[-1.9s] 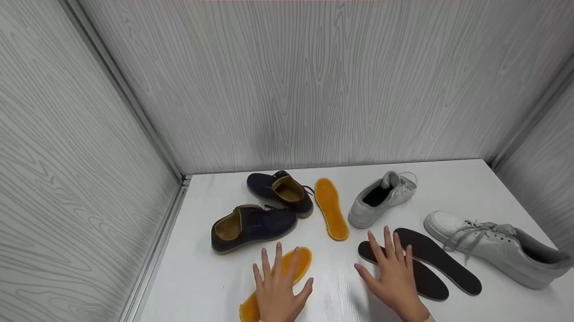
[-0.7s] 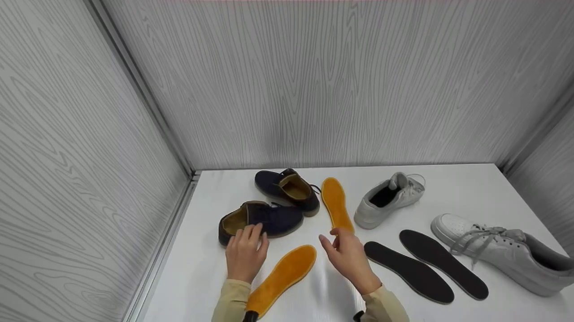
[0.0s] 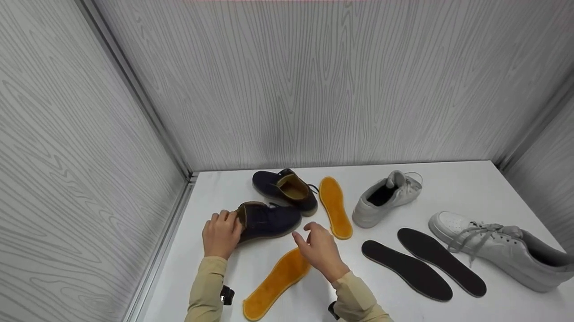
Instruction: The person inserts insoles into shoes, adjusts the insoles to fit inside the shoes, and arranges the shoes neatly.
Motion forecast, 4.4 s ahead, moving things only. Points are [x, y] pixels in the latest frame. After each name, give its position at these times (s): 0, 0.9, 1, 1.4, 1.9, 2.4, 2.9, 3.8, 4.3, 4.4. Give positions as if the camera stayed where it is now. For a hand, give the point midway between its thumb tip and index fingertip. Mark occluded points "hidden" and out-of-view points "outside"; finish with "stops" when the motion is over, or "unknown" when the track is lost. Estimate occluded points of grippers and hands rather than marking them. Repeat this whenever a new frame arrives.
navy blue lace-up shoe: [258, 222] [258, 222] [257, 222] [258, 222] [256, 228] [255, 231] [256, 233] [256, 233] [269, 234] [275, 236]
left hand: [233, 212] [228, 213] [228, 212] [226, 212] [227, 220] [227, 227] [228, 231] [232, 238] [248, 246] [252, 248]
right hand: [294, 227] [267, 237] [263, 238] [255, 239] [252, 243] [252, 245] [250, 247] [256, 243] [277, 243] [282, 243]

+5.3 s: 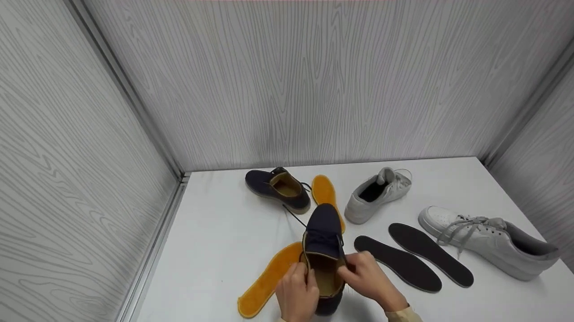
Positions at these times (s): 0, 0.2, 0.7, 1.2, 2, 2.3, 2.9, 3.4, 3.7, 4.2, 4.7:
navy blue lace-up shoe: [325, 254] [329, 264] [331, 271] stops
left hand: [307, 269] [313, 279] [316, 288] [316, 288] [316, 289] [313, 286] [285, 267] [269, 274] [267, 273] [264, 272] [258, 264]
right hand: [341, 267] [346, 274] [348, 284] [347, 283] [347, 282] [347, 281] [347, 272] [344, 270] [332, 262] [322, 263] [323, 257]

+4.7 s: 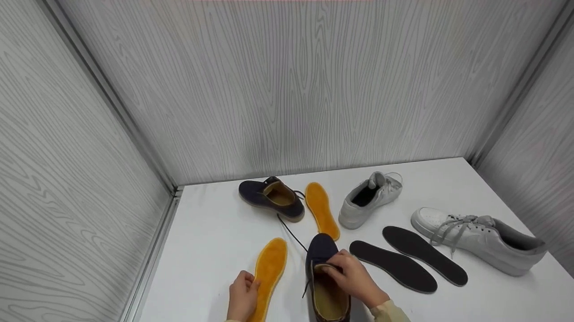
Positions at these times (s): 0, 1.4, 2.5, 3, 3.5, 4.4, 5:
orange fleece insole: [266, 281] [274, 280] [299, 280] [301, 277] [293, 279] [326, 282] [331, 281]
left hand: [255, 275] [260, 285] [284, 284] [287, 281] [280, 284] [318, 290] [320, 288]
right hand: [319, 264] [317, 248] [315, 245] [318, 243] [321, 240] [311, 261] [320, 258]

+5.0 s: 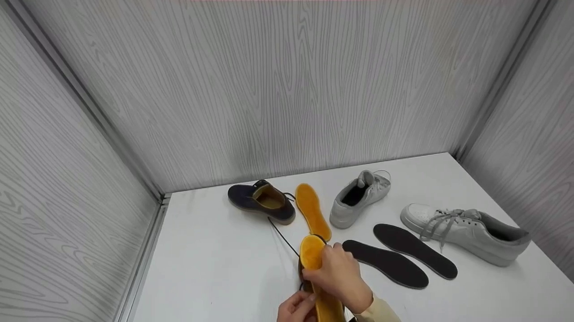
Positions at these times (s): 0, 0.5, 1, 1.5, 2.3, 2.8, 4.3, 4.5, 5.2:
navy blue lace-up shoe: [307, 279] [307, 279] [307, 279] [307, 279] [307, 279] [315, 287] [324, 275] stops
orange fleece insole: [323, 284] [322, 285] [321, 278] [321, 277] [326, 280] [334, 289] [327, 306] [325, 304] [317, 298]
left hand: [313, 291] [303, 244] [302, 236] [303, 232] [306, 233] [311, 252] stops
right hand: [311, 261] [310, 265] [312, 271] [317, 278] [321, 285] [329, 301] [321, 318] [319, 314] [313, 294]

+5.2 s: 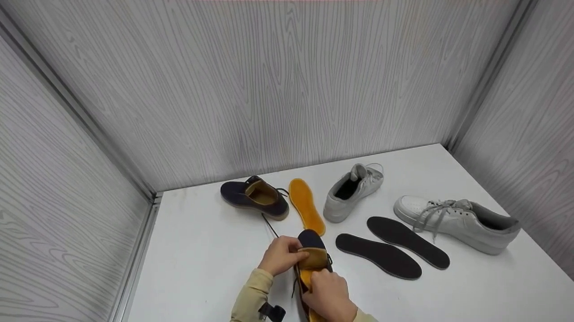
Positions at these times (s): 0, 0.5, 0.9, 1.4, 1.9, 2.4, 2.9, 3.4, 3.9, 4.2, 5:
orange fleece insole: [312, 293] [312, 295] [313, 300] [314, 304] [313, 308] [312, 299] [312, 290] [312, 282] [313, 281] [320, 294] [318, 294]
left hand: [302, 249] [302, 250] [302, 250] [302, 250] [302, 251] [302, 251] [302, 251] [301, 252] [302, 252] [300, 249] [299, 280]
right hand: [308, 290] [307, 281] [303, 276] [304, 270] [301, 267] [301, 269] [306, 281] [313, 301] [312, 302] [315, 269] [324, 268]

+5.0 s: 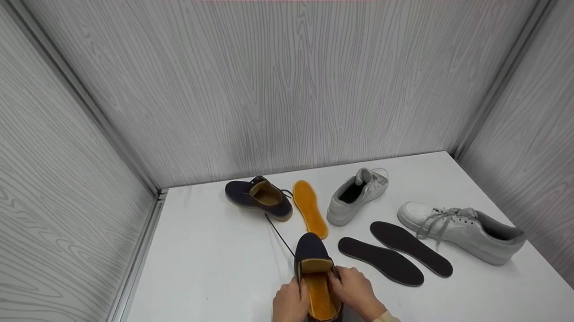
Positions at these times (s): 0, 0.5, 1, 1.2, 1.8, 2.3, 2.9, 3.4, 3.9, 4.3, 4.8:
navy blue lace-up shoe: [316, 273] [309, 265] [299, 257] [290, 257] [215, 262] [213, 257] [217, 254] stops
orange fleece insole: [319, 296] [315, 292] [307, 287] [296, 283] [221, 283] [216, 274] [218, 267] stops
left hand: [300, 281] [294, 278] [285, 270] [273, 264] [199, 266] [196, 256] [201, 247] [204, 244] [203, 250] [203, 252] [195, 244]
right hand: [326, 271] [322, 264] [313, 256] [303, 254] [259, 275] [230, 264] [231, 258] [232, 257] [228, 260] [229, 260] [231, 254]

